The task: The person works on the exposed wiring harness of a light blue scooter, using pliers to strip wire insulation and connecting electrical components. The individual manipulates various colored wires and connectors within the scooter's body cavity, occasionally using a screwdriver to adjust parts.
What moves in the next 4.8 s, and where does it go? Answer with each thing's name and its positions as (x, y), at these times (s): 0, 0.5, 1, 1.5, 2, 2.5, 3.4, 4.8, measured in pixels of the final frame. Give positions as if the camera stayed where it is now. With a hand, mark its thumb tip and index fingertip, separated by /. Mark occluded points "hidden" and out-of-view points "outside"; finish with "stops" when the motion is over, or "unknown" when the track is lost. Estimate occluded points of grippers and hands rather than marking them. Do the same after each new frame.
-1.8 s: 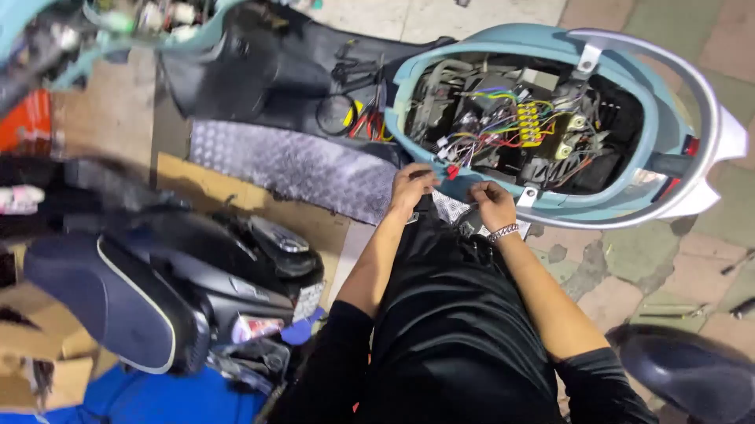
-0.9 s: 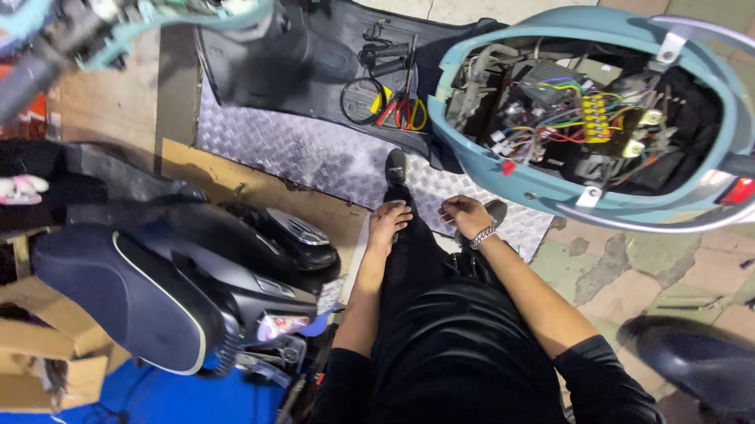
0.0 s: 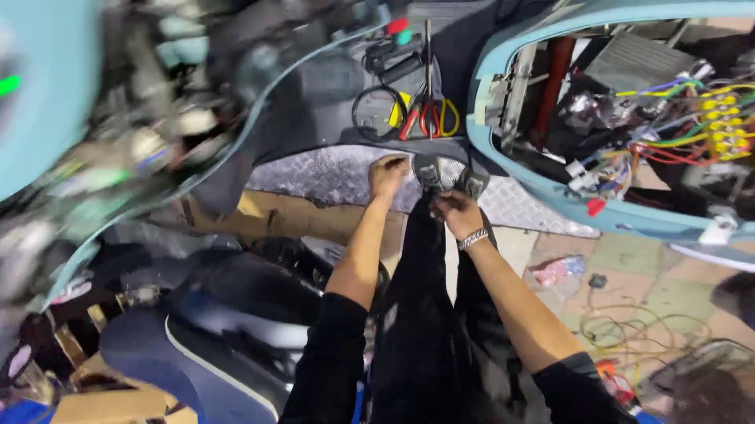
short thin green wire: hidden hidden hidden hidden (435, 151) (442, 156) (445, 157) (695, 244)
left hand: (412, 160)/(408, 158) (411, 88)/(405, 89) (416, 111)/(410, 115) (381, 110)/(377, 106) (370, 111)/(367, 113) (418, 96)/(414, 95) (412, 105)/(397, 87) (620, 179)/(614, 172)
right hand: (432, 200)/(432, 197) (444, 187)/(439, 180) (433, 161)/(430, 160) (429, 144)/(425, 145) (431, 161)/(428, 163) (435, 164)/(432, 168) (439, 167)/(431, 169) (711, 243)/(692, 237)

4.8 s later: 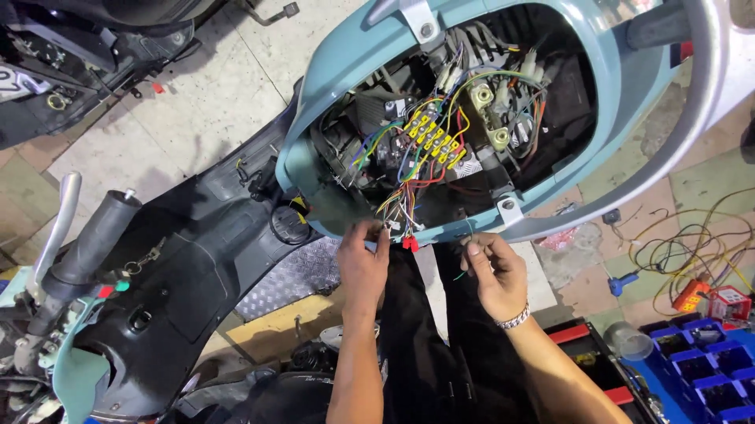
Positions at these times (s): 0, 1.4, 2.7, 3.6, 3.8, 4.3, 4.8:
white plastic connector with wire bundle: (395, 228) (440, 205) (458, 208) (429, 194) (428, 152) (425, 136) (413, 144)
left hand: (385, 227)/(380, 224) (410, 102)/(419, 84) (375, 114)/(368, 86) (447, 62)/(446, 84) (446, 56)/(445, 73) (418, 81)/(421, 70) (454, 150)/(452, 144)
right hand: (474, 243)/(462, 244) (429, 207)/(424, 208) (451, 209)/(448, 207) (429, 193)/(427, 186) (422, 148)/(423, 140) (425, 135)/(416, 136) (427, 149)/(420, 141)

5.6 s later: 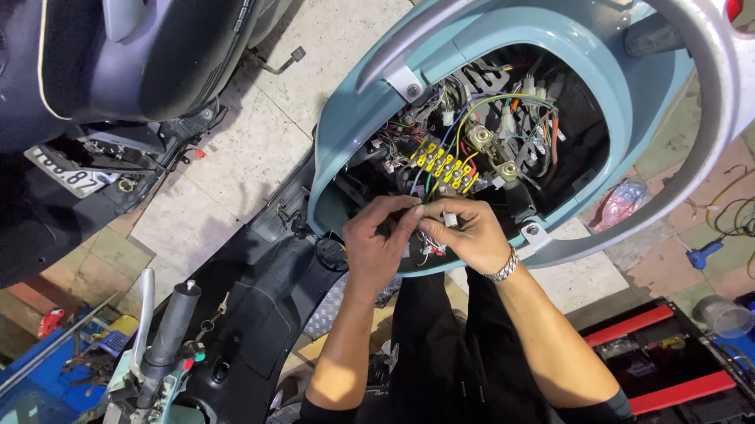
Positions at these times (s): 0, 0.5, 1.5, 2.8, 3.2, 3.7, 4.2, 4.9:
white plastic connector with wire bundle: (449, 219) (454, 223) (462, 229) (423, 215) (418, 224) (412, 232) (426, 242) (428, 247)
left hand: (417, 205)/(416, 196) (421, 208)/(417, 190) (409, 218)/(412, 200) (390, 231)/(381, 222) (392, 226)/(396, 213) (396, 228)/(393, 214) (392, 228)/(388, 215) (382, 229)/(371, 220)
right hand: (417, 222)/(415, 215) (423, 222)/(425, 233) (431, 230)/(437, 245) (420, 226)/(414, 217) (423, 225)/(409, 221) (407, 235)/(408, 223) (402, 234)/(407, 234) (398, 231)/(393, 232)

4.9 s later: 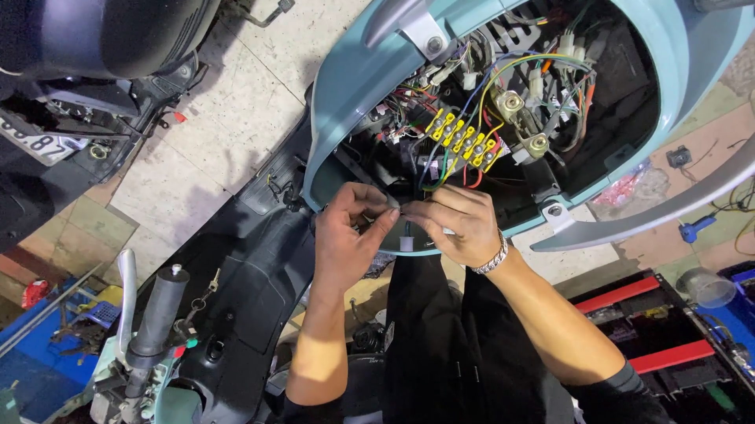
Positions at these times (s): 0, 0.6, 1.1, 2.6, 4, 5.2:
short thin green wire: hidden hidden hidden hidden (343, 189) (359, 214)
white plastic connector with wire bundle: (446, 230) (444, 227) (445, 217) (435, 212) (421, 199) (418, 222)
left hand: (392, 209)/(380, 198) (379, 200)/(394, 192) (386, 214)/(386, 196) (390, 216)/(391, 209) (379, 206)/(375, 198) (395, 209)/(393, 202)
right hand: (412, 212)/(406, 213) (403, 223)/(405, 225) (402, 209)/(407, 220) (389, 226)/(399, 221) (417, 201)/(408, 200) (414, 220)/(408, 209)

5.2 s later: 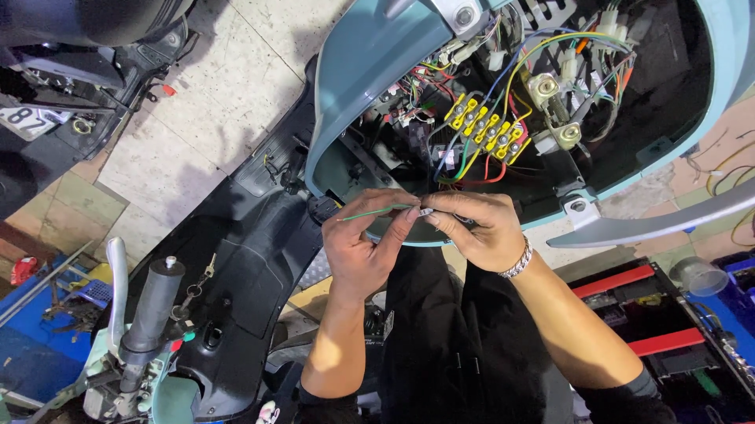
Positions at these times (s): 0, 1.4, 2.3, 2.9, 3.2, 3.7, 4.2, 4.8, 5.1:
scissors with red and yellow handles: hidden hidden hidden hidden (334, 199) (334, 199) (346, 181) (340, 208) (319, 333)
short thin green wire: (375, 211) (376, 215) (373, 219) (395, 319) (390, 314) (328, 318) (317, 352) (311, 331) (278, 344)
white plastic connector with wire bundle: (426, 212) (421, 214) (424, 216) (467, 211) (467, 211) (467, 211) hidden hidden hidden
left hand: (415, 206)/(413, 199) (413, 206)/(409, 198) (417, 210)/(408, 206) (406, 325)/(395, 313) (375, 353)/(358, 361) (307, 334)/(311, 333) (305, 332)/(305, 328) (306, 310)/(305, 304) (285, 330)/(284, 326)
right hand: (431, 215)/(425, 203) (433, 215)/(430, 205) (435, 218)/(431, 212) (401, 323)/(394, 318) (371, 332)/(380, 336) (311, 336)/(317, 332) (363, 182)/(361, 173) (352, 217)/(354, 210) (338, 335)/(331, 309)

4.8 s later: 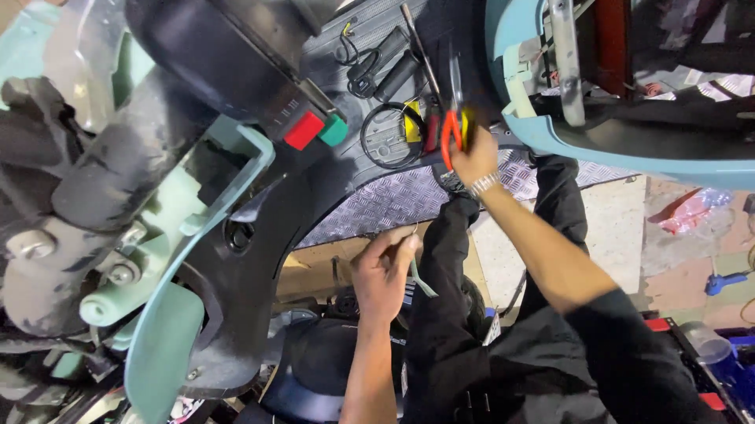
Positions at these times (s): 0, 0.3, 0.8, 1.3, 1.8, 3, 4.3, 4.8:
scissors with red and yellow handles: (455, 120) (498, 265) hidden hidden hidden outside hidden hidden
short thin green wire: (416, 273) (416, 265) outside hidden hidden hidden hidden outside
left hand: (417, 236)/(416, 226) (442, 240)/(439, 232) unknown
right hand: (453, 145)/(459, 136) (479, 286)/(463, 244) outside unknown

